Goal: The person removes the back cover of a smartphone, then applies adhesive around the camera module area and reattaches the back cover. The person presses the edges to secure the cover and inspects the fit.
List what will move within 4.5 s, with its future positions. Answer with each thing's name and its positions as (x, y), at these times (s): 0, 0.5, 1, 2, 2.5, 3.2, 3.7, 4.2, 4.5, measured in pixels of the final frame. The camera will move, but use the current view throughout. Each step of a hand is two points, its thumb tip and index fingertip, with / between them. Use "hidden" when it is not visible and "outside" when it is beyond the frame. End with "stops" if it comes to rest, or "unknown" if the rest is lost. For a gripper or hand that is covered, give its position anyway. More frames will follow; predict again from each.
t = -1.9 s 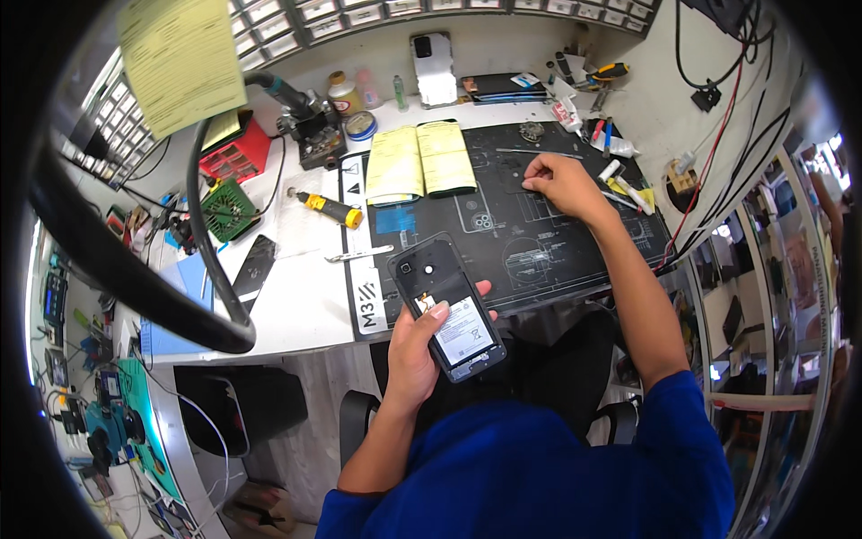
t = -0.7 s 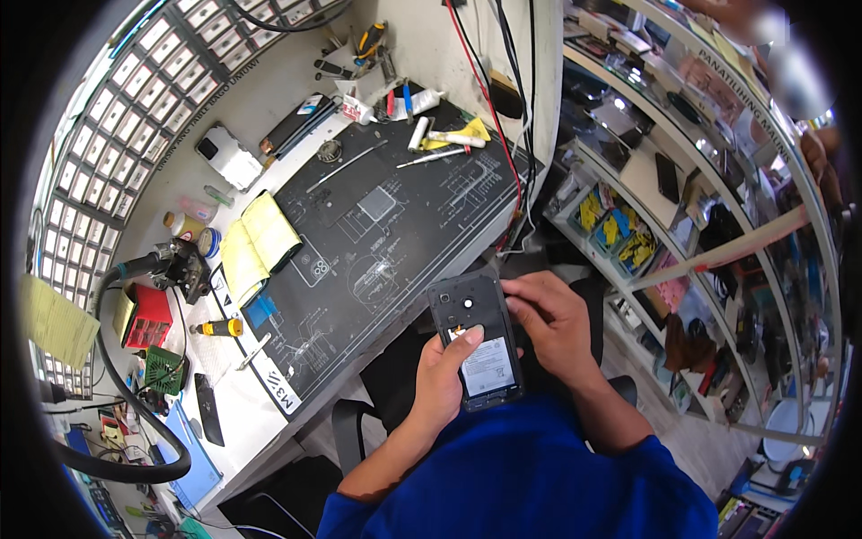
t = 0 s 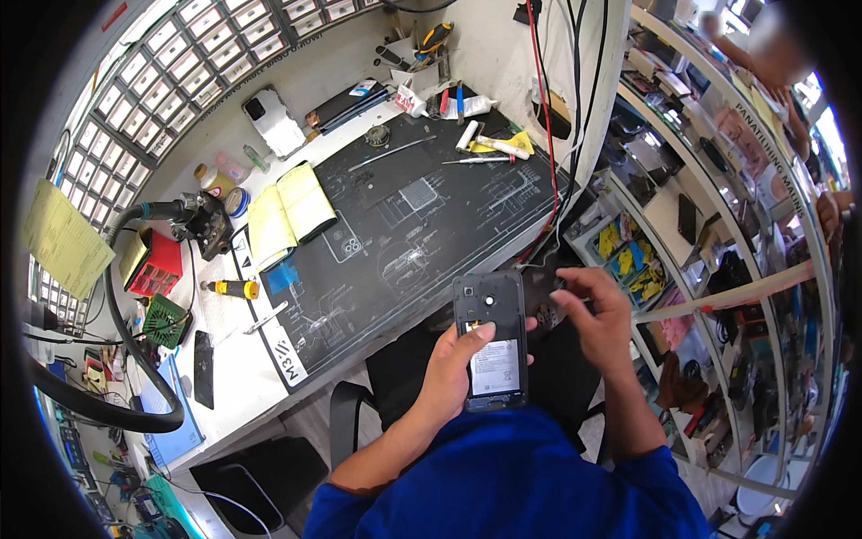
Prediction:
black smartphone body: (490, 340) (482, 353) (486, 356) (494, 361) (493, 366) (501, 364) (496, 373) (490, 386) (489, 391)
small round black camera cap: (558, 283) (483, 306) (475, 311) (483, 316) (480, 320) hidden hidden (498, 325) (494, 324)
left hand: (487, 321)/(513, 310) (424, 318)/(498, 320) (431, 327)/(498, 326) (456, 336)/(503, 326) (459, 340)/(502, 331) (476, 342)/(513, 318) (465, 340)/(520, 343) (458, 350)/(526, 351) (464, 354)/(528, 354)
right hand: (556, 299)/(560, 275) (485, 326)/(483, 294) (480, 329)/(476, 298) (486, 332)/(482, 304) (481, 335)/(484, 307) (515, 301)/(504, 288) (510, 322)/(510, 298) (516, 337)/(495, 322) (521, 346)/(497, 327)

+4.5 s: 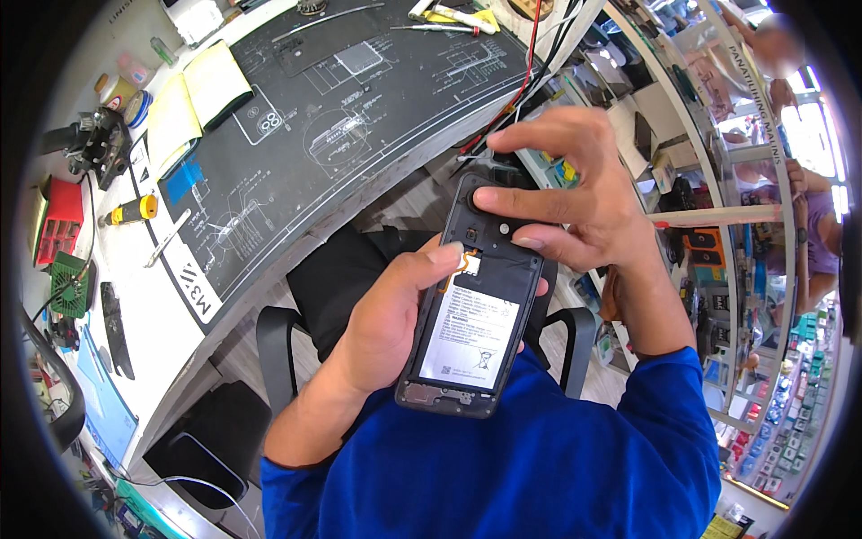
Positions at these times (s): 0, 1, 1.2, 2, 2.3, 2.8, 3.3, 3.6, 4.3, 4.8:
black smartphone body: (474, 294) (476, 287) (475, 285) (349, 255) (309, 261) (276, 310) (289, 287) (325, 242) (334, 194) (285, 187)
dark blue phone back cover: (327, 43) (327, 43) (327, 43) (327, 43) (320, 51) (318, 45) outside (387, 69) (395, 107) (341, 95)
small round black camera cap: (478, 198) hidden hidden (312, 202) (267, 217) (225, 279) (229, 252) (263, 193) (272, 156) (226, 151)
left hand: (443, 240)/(516, 243) (467, 263)/(485, 256) (463, 260)/(487, 253) (325, 237)/(359, 205) (278, 247)/(316, 209) (243, 305)/(269, 259) (250, 279)/(277, 237) (275, 223)/(316, 190) (300, 173)/(331, 146) (254, 165)/(273, 135)
right hand: (513, 230)/(486, 200) (463, 222)/(452, 213) (456, 220)/(445, 213) (356, 47)/(332, 25) (360, 54)/(320, 33) (356, 48)/(323, 35) outside (403, 43)/(388, 3) (406, 84)/(398, 58) (358, 56)/(351, 69)

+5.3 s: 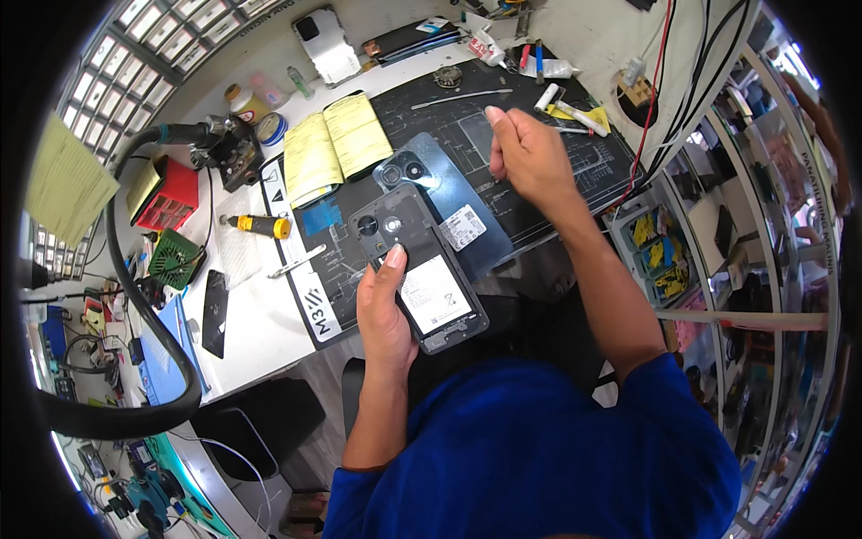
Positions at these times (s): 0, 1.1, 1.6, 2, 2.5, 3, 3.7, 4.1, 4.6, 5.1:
black smartphone body: (419, 269) (515, 318) (535, 331) (521, 322) (527, 326) (522, 315) (511, 317) (470, 313) (363, 342) (426, 310)
dark blue phone back cover: (444, 209) (518, 316) (540, 330) (623, 297) (648, 296) (604, 282) (518, 232) (454, 221) (374, 267) (491, 242)
small round black camera cap: (366, 225) hidden hidden (498, 267) (507, 272) (561, 216) (528, 154) (451, 141) hidden hidden
left hand: (393, 252)/(413, 235) (491, 298)/(519, 278) (524, 313)/(543, 290) (515, 308)/(532, 278) (527, 307)/(531, 290) (516, 306)/(526, 278) (506, 311)/(515, 291) (458, 308)/(468, 285) (336, 336)/(356, 312) (405, 296)/(426, 261)
right hand: (495, 115)/(494, 129) (532, 272)/(534, 236) (572, 269)/(570, 243) (625, 242)/(603, 236) (522, 290)/(518, 264) (566, 217)/(567, 220) (527, 162)/(543, 163) (452, 148)/(470, 147) (450, 193)/(452, 182) (521, 235)/(512, 177)

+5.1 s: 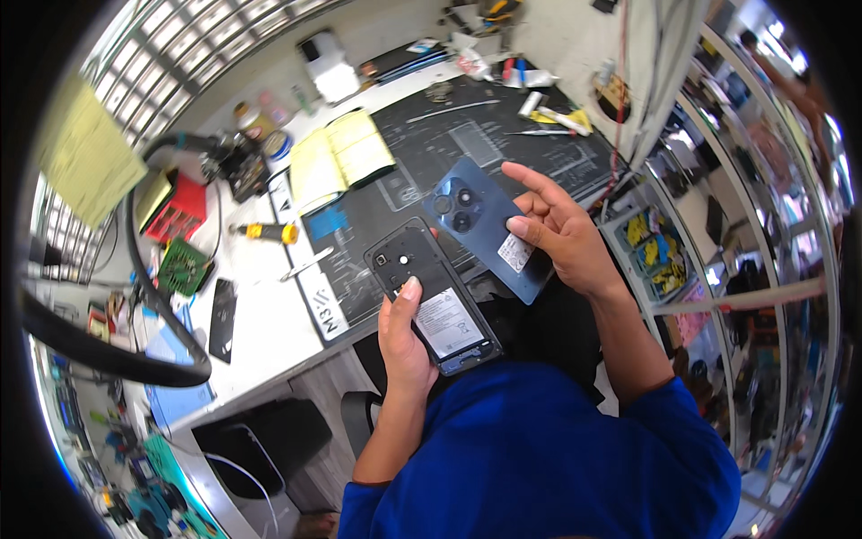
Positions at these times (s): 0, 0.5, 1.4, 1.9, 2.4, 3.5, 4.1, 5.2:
black smartphone body: (432, 296) (535, 274) (580, 279) (570, 272) (568, 270) (577, 284) (583, 296) (566, 300)
dark blue phone back cover: (490, 229) (668, 271) (585, 271) (575, 263) (573, 263) (578, 285) (584, 298) (567, 302)
left hand: (412, 281)/(431, 251) (521, 248)/(542, 236) (567, 265)/(581, 244) (561, 263)/(572, 240) (559, 259)/(574, 240) (568, 278)/(577, 260) (574, 298)/(580, 274) (544, 255)/(558, 252)
right hand: (517, 221)/(506, 172) (675, 276)/(651, 265) (590, 286)/(611, 242) (577, 281)/(597, 233) (574, 283)/(594, 233) (614, 232)/(598, 223) (607, 251)/(591, 250) (576, 299)/(579, 261)

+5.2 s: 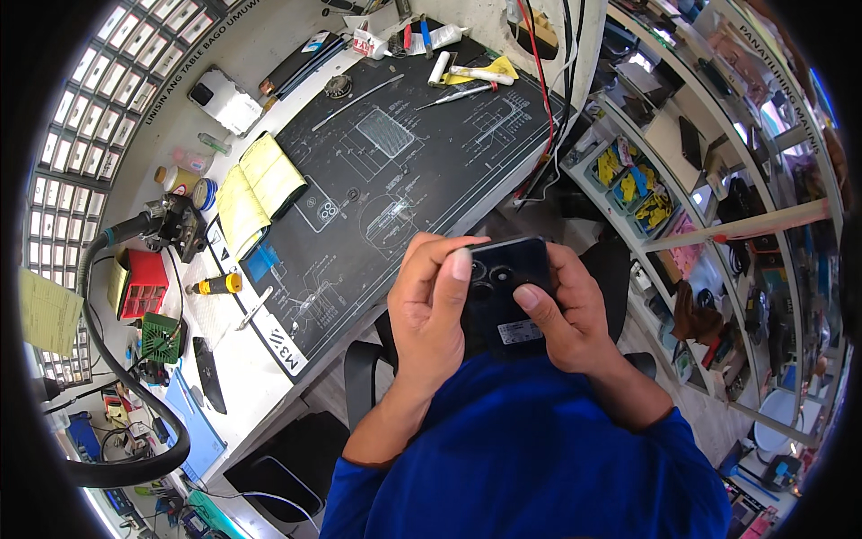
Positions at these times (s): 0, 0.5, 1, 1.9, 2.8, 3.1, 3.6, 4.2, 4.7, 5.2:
black smartphone body: (504, 299) (457, 318) (437, 340) (479, 323) (515, 344) (529, 355) (507, 365) (508, 353) (506, 358) (516, 360)
dark blue phone back cover: (505, 302) (456, 322) (439, 352) (483, 336) (516, 347) (529, 358) (507, 367) (519, 351) (520, 362) (529, 356)
left hand: (458, 258)/(482, 245) (411, 281)/(427, 268) (411, 358)/(399, 337) (461, 344)/(456, 335) (468, 314)/(485, 286) (478, 321)/(502, 290) (492, 328)/(535, 289) (524, 359)/(531, 312) (527, 364)/(538, 322) (546, 351)/(540, 305)
right hand: (518, 293)/(517, 244) (462, 331)/(451, 294) (473, 350)/(460, 330) (501, 335)/(484, 312) (516, 334)/(494, 321) (534, 344)/(507, 329) (508, 363)/(506, 349) (505, 353)/(506, 304) (519, 348)/(506, 326) (526, 342)/(514, 314)

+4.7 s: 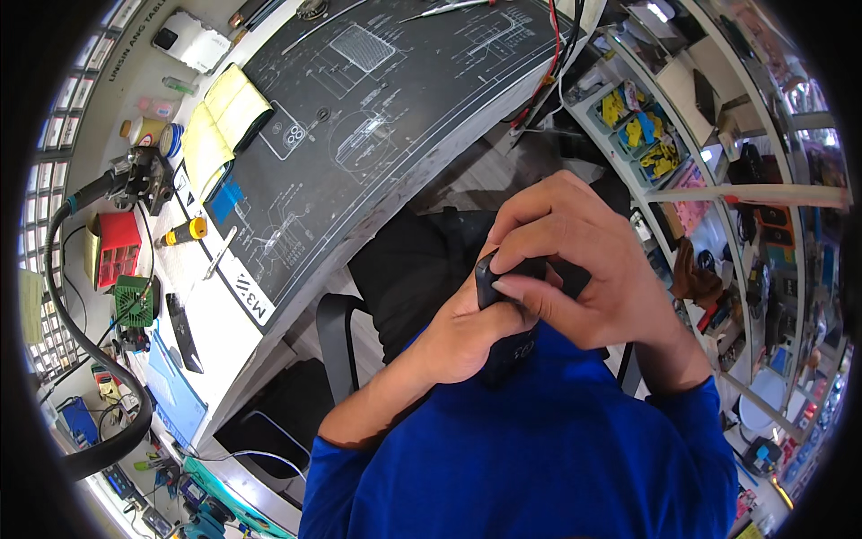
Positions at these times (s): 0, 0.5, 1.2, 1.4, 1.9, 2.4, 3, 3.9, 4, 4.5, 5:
black smartphone body: (501, 303) (513, 307) (510, 301) (511, 304) (506, 312) (502, 307) (501, 349) (479, 304) (472, 305) (490, 300) (505, 318)
dark blue phone back cover: (519, 310) (529, 303) (524, 296) (525, 301) (522, 309) (516, 306) (511, 349) (500, 303) (498, 299) (495, 299) (509, 320)
left hand: (525, 312)/(539, 261) (550, 298)/(542, 242) (539, 312)/(557, 264) (539, 318)/(561, 261) (536, 319)/(554, 263) (530, 318)/(558, 284) (537, 308)/(554, 266) (522, 313)/(536, 248) (519, 303)/(540, 241) (492, 267)/(539, 241) (517, 306)/(551, 271)
right hand: (518, 291)/(504, 262) (527, 285)/(513, 248) (542, 282)/(503, 266) (546, 290)/(501, 276) (537, 293)/(512, 274) (524, 293)/(511, 277) (509, 294)/(518, 283) (504, 289)/(500, 261) (500, 277)/(502, 248) (483, 234)/(483, 209) (523, 269)/(504, 250)

